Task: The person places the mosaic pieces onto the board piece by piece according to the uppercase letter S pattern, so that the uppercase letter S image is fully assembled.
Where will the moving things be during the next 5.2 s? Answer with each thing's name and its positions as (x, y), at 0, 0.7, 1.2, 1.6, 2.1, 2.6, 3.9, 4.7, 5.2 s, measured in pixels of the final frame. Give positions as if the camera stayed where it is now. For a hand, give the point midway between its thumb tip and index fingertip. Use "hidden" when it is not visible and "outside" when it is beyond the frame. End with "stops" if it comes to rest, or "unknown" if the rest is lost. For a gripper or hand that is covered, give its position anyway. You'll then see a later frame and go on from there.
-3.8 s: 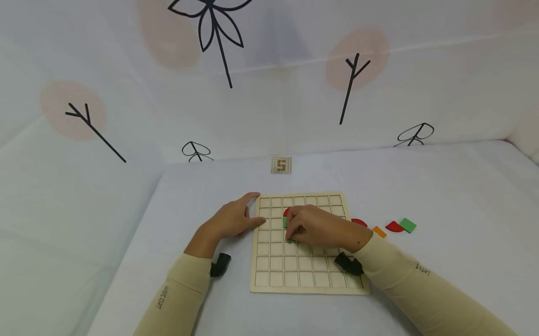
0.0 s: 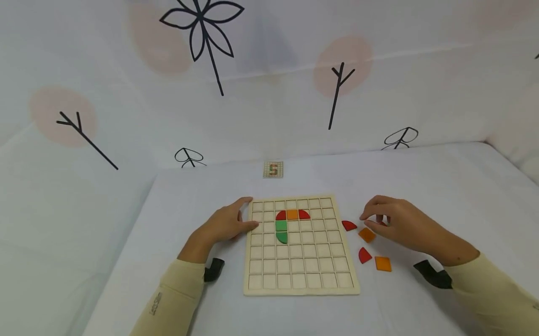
orange square tile: (367, 235) (366, 235) (367, 235) (366, 235) (359, 235) (321, 232) (295, 237) stops
right hand: (372, 227) (372, 238) (373, 240) (371, 239) (366, 240) (327, 238) (300, 241) (319, 223) (353, 216)

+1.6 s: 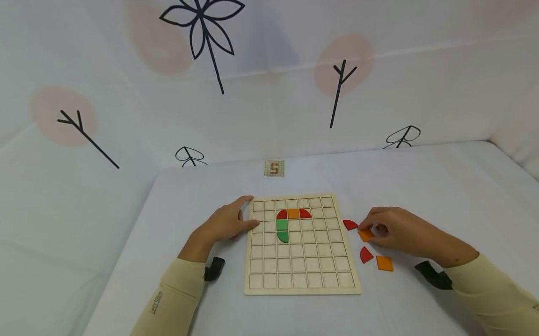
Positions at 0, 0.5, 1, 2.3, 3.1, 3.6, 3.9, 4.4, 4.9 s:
orange square tile: (367, 234) (361, 234) (323, 231) (296, 236) stops
right hand: (373, 238) (367, 239) (328, 237) (301, 240) (321, 222) (354, 215) (356, 220) (355, 229) (356, 231)

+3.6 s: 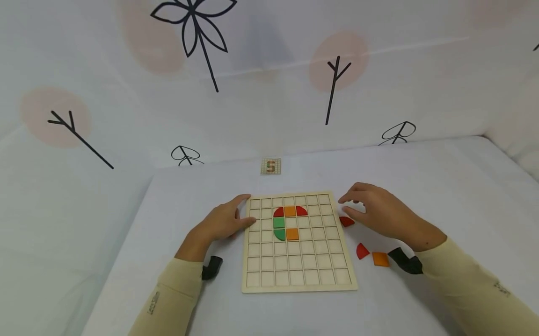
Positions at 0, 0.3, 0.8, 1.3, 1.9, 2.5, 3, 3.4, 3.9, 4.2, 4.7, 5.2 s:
red quarter-circle tile: (346, 221) (346, 221) (346, 221) (346, 221) (345, 215) (312, 221) (307, 230) stops
right hand: (350, 212) (352, 216) (351, 226) (352, 227) (350, 221) (317, 226) (311, 236) (311, 238) (309, 238) (308, 237) (342, 229) (383, 224)

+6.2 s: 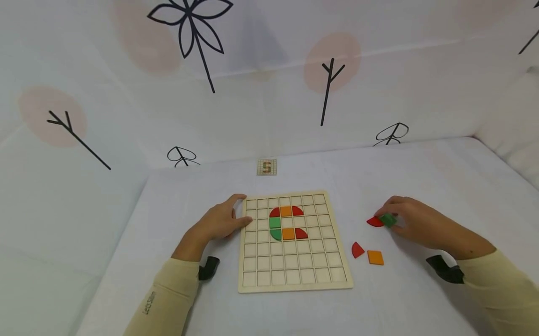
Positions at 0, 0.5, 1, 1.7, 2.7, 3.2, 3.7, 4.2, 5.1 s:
green square tile: (387, 219) (386, 221) (383, 223) (332, 229) (305, 242) (304, 243) stops
right hand: (390, 225) (388, 227) (381, 226) (333, 234) (307, 251) (307, 252) (307, 251) (330, 234) (373, 227)

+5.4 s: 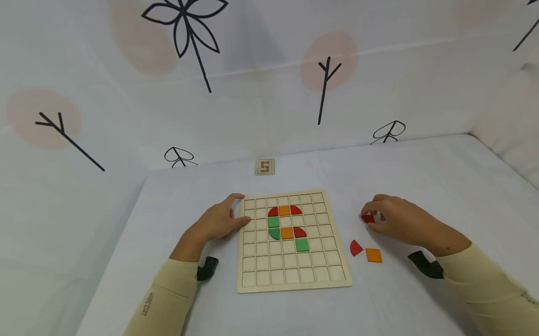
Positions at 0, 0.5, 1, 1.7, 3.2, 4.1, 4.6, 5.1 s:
red quarter-circle tile: (368, 218) (368, 218) (359, 219) (315, 244) (302, 260) stops
right hand: (374, 226) (377, 224) (367, 226) (323, 248) (310, 265) (374, 253) (378, 260) (378, 262)

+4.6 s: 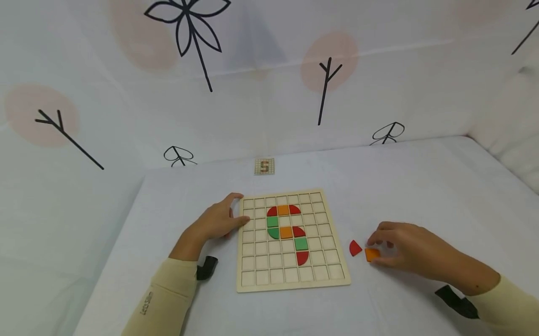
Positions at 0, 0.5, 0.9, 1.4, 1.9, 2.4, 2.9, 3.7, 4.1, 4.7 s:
orange square tile: (373, 255) (372, 254) (364, 253) (334, 247) (305, 252) (292, 255) (291, 259) stops
right hand: (377, 260) (377, 262) (371, 260) (341, 254) (311, 257) (298, 260) (298, 263) (299, 264) (298, 263) (339, 247)

